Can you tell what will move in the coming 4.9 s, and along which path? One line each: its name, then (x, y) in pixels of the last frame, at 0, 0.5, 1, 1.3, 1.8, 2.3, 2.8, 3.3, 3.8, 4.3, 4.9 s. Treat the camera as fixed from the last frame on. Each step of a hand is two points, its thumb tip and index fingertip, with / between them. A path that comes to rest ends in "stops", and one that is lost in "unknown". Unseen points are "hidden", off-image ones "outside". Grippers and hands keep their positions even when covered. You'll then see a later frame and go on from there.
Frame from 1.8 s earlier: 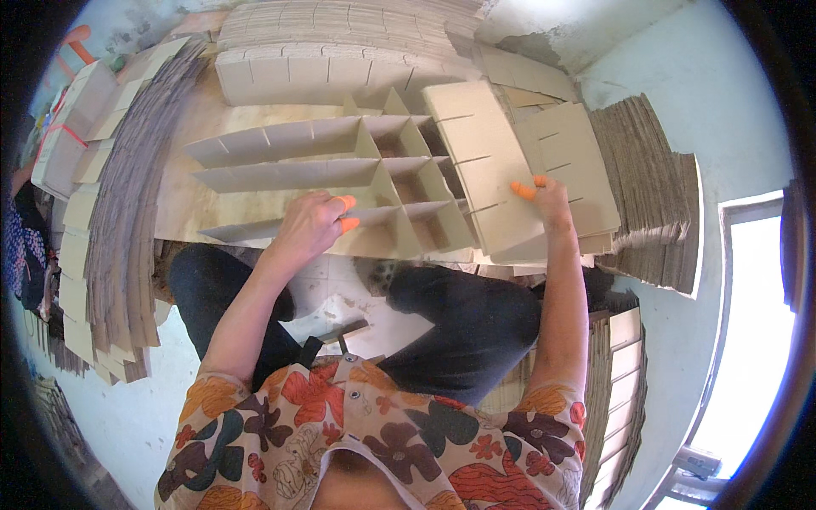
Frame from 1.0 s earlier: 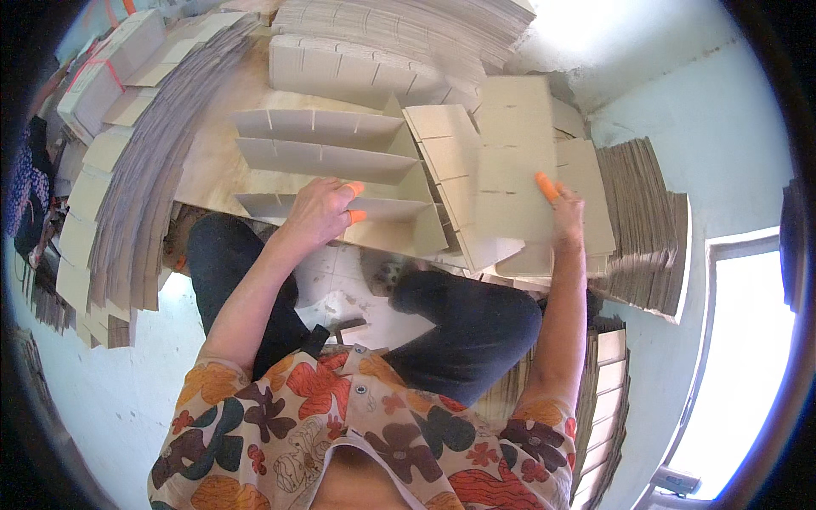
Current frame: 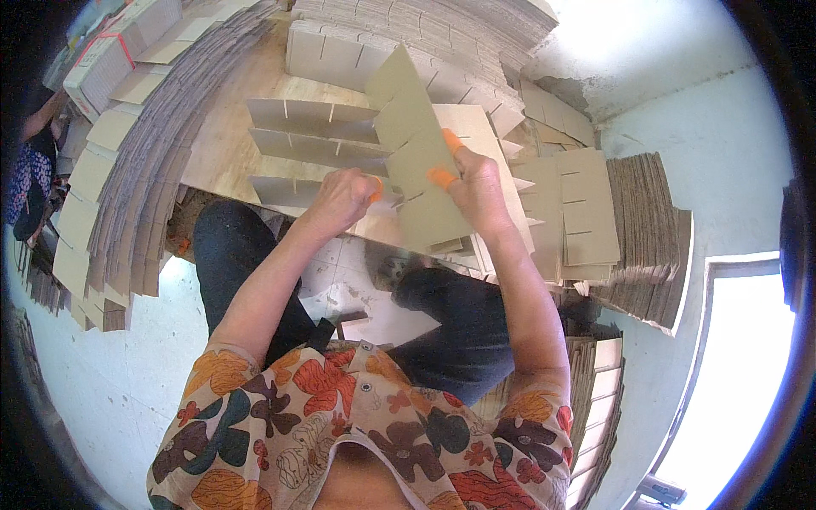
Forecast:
short slotted cardboard strip: (418, 150) (400, 150) (398, 156) (398, 162) stops
short slotted cardboard strip: (485, 159) (485, 159) (485, 159) (485, 159) (483, 185) (526, 156) (386, 136) (363, 130) (363, 132) (361, 121) (352, 141)
left hand: (372, 196)/(373, 189) (371, 191)/(374, 185) (373, 191)/(375, 186) (374, 192)/(375, 186) (377, 201)/(376, 178) (341, 193)/(342, 168) (324, 189)/(325, 189) (330, 185)/(333, 180) stops
right hand: (438, 175)/(448, 136) (414, 165)/(418, 156) (414, 174)/(420, 162) (411, 185)/(412, 175) (503, 201)/(518, 194) (547, 182)/(553, 182) (413, 146)/(430, 102) (388, 132)/(402, 92) (391, 146)/(402, 113) (383, 131)/(387, 98) (362, 144)/(366, 117)

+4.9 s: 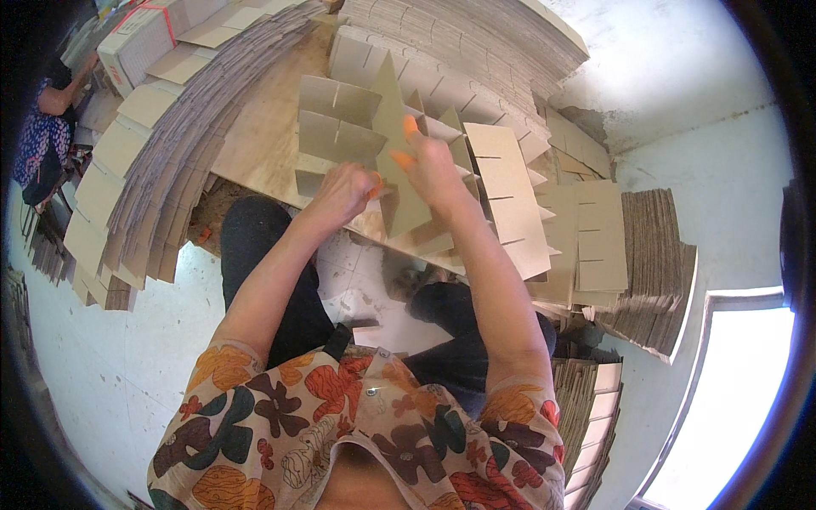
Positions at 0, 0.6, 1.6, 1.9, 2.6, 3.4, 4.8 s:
cardboard divider grid: (421, 172) (423, 178) (412, 176) (416, 176) (426, 169) (428, 170) (375, 118)
short slotted cardboard strip: (396, 153) (383, 164) (383, 164) hidden hidden hidden hidden
short slotted cardboard strip: (506, 198) (506, 198) (461, 145) (369, 123) (344, 129) (332, 151) hidden
left hand: (368, 191)/(369, 188) (372, 198)/(378, 183) (321, 186)/(325, 161) (320, 182)/(322, 170) (324, 179)/(326, 171) (322, 175)/(324, 168) (350, 142)/(370, 125)
right hand: (402, 157)/(408, 131) (473, 163)/(492, 150) (482, 157)/(504, 125) (394, 128)/(408, 89) (370, 130)/(377, 106) (342, 152)/(352, 145) (517, 199)/(513, 173)

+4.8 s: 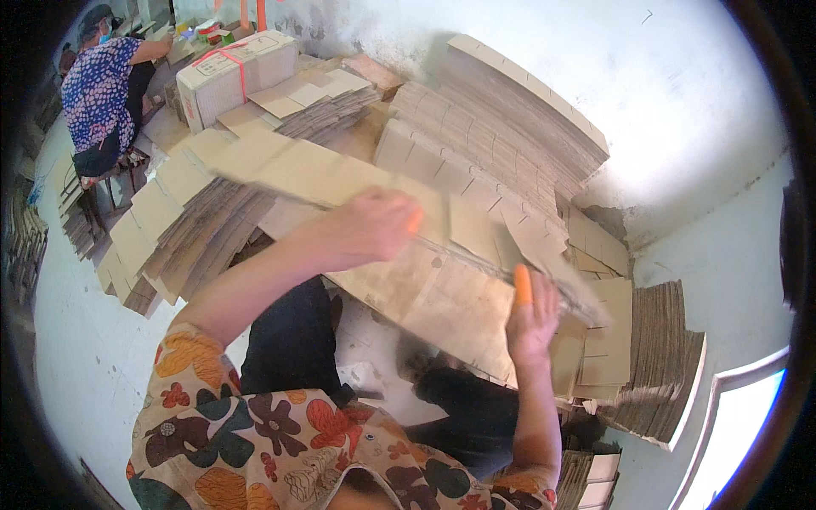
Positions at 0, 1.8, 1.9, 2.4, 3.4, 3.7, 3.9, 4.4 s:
short slotted cardboard strip: hidden (646, 322) (655, 317) (623, 265) (578, 245) stops
long slotted cardboard strip: hidden hidden hidden (479, 205) (476, 225) (479, 227) (482, 232) (499, 275)
left hand: (385, 232)/(403, 220) (356, 212)/(359, 200) (365, 213)/(368, 200) (517, 227)/(526, 208) (517, 242)/(521, 242) (517, 249)/(521, 248) (522, 255)/(529, 255) (531, 243)/(535, 220)
right hand: (525, 297)/(523, 273) (647, 355)/(651, 360) (653, 355)/(656, 359) (589, 320)/(608, 316) (559, 291)/(591, 274) (558, 295)/(585, 278) (553, 297)/(577, 281) (542, 306)/(568, 290)

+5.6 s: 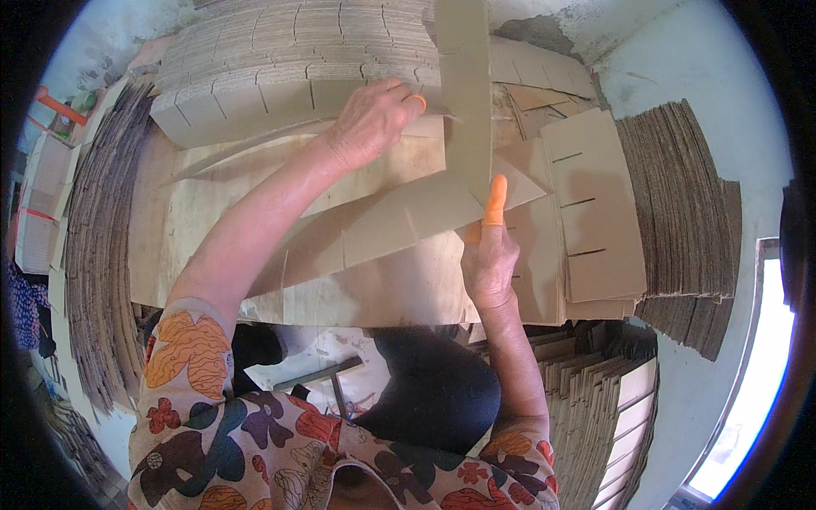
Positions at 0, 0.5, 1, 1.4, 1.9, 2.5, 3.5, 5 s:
short slotted cardboard strip: (467, 102) (477, 120) (458, 129) (454, 131) (466, 160) (452, 228) (452, 228) hidden
long slotted cardboard strip: (376, 224) (365, 235) (360, 239) (360, 242) (362, 254) (350, 267) (332, 271) (308, 289)
long slotted cardboard strip: (316, 127) (370, 173) (359, 182) (357, 187) (360, 196) (324, 215) stops
long slotted cardboard strip: hidden hidden (302, 106) (310, 110) (342, 125) (345, 187) (269, 195) (269, 195)
short slotted cardboard strip: hidden hidden hidden hidden hidden hidden (574, 238) (489, 240)
small stack of slotted cardboard strips: hidden hidden hidden hidden hidden hidden (553, 239) (480, 176)
left hand: (402, 114)/(406, 112) (403, 95)/(390, 72) (381, 85)/(385, 81) (389, 89)/(395, 86) (419, 109)/(419, 101) (373, 156)/(375, 124) (313, 270)/(312, 256) (365, 286)/(362, 263)
right hand: (472, 234)/(501, 180) (469, 243)/(498, 201) (463, 251)/(485, 207) (462, 265)/(484, 218) (478, 281)/(494, 225) (540, 266)/(564, 244) (573, 249)/(595, 242) (546, 242)/(570, 200)

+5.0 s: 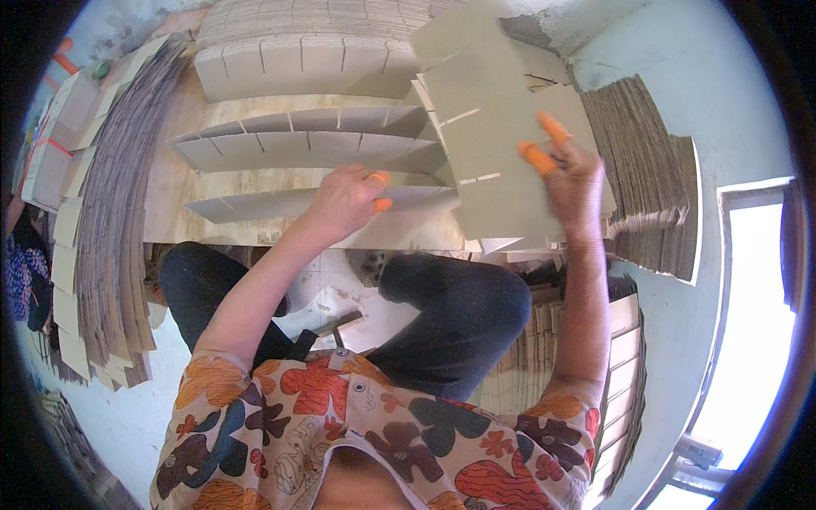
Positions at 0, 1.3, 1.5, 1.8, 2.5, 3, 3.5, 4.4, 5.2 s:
short slotted cardboard strip: (491, 127) (446, 130) (442, 129) (442, 132) (412, 156) stops
short slotted cardboard strip: hidden hidden hidden hidden (477, 145) (477, 145) (517, 109) (390, 132) (369, 152)
left hand: (385, 202)/(385, 182) (385, 195)/(387, 187) (387, 165)/(377, 164) (352, 147)/(355, 142) (356, 152)/(359, 142) (348, 156)/(343, 123) (320, 191)/(310, 166) (342, 195)/(343, 187) (339, 193)/(338, 195)
right hand: (526, 149)/(540, 122) (481, 154)/(489, 126) (480, 150)/(489, 120) (481, 152)/(484, 121) (433, 171)/(438, 161) (517, 148)/(537, 134) (547, 143)/(551, 135) (422, 152)/(430, 103) (396, 175)/(387, 153)

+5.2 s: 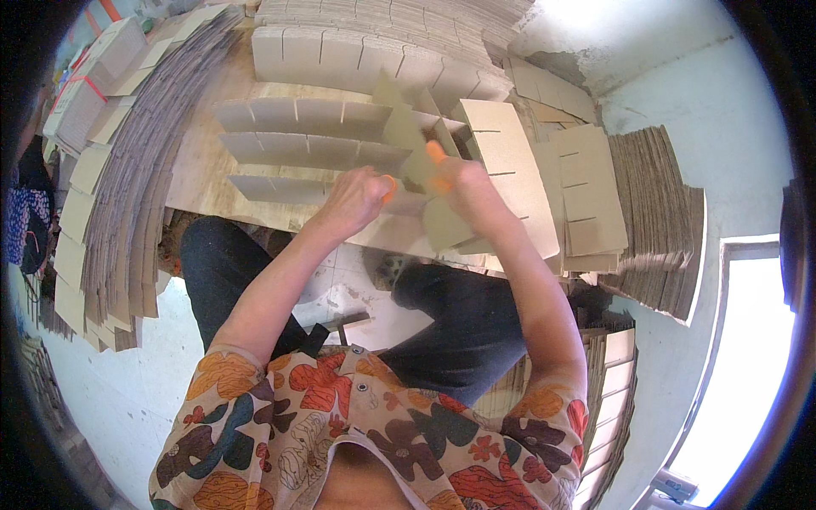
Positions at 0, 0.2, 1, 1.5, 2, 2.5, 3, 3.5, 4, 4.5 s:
short slotted cardboard strip: (510, 172) (510, 172) (533, 188) (458, 148) (397, 137) (383, 124) (368, 144) (363, 145) (357, 166) (357, 166)
small stack of slotted cardboard strips: (510, 181) (510, 181) (510, 181) (510, 181) (510, 181) (510, 181) (510, 181) (510, 181) (510, 181) (525, 197)
left hand: (381, 193)/(380, 195) (388, 196)/(392, 186) (352, 193)/(353, 171) (336, 190)/(335, 183) (341, 192)/(344, 187) (340, 188)/(348, 181) (344, 185)/(348, 178) (331, 129)/(328, 122) (307, 112)/(330, 95) (313, 122)/(327, 104)
right hand: (438, 186)/(432, 163) (439, 180)/(437, 168) (563, 201)/(562, 205) (504, 170)/(515, 142) (432, 150)/(439, 113) (415, 134)/(416, 100) (401, 160)/(402, 158) (394, 180)/(393, 176) (487, 157)/(498, 145) (537, 206)/(540, 211)

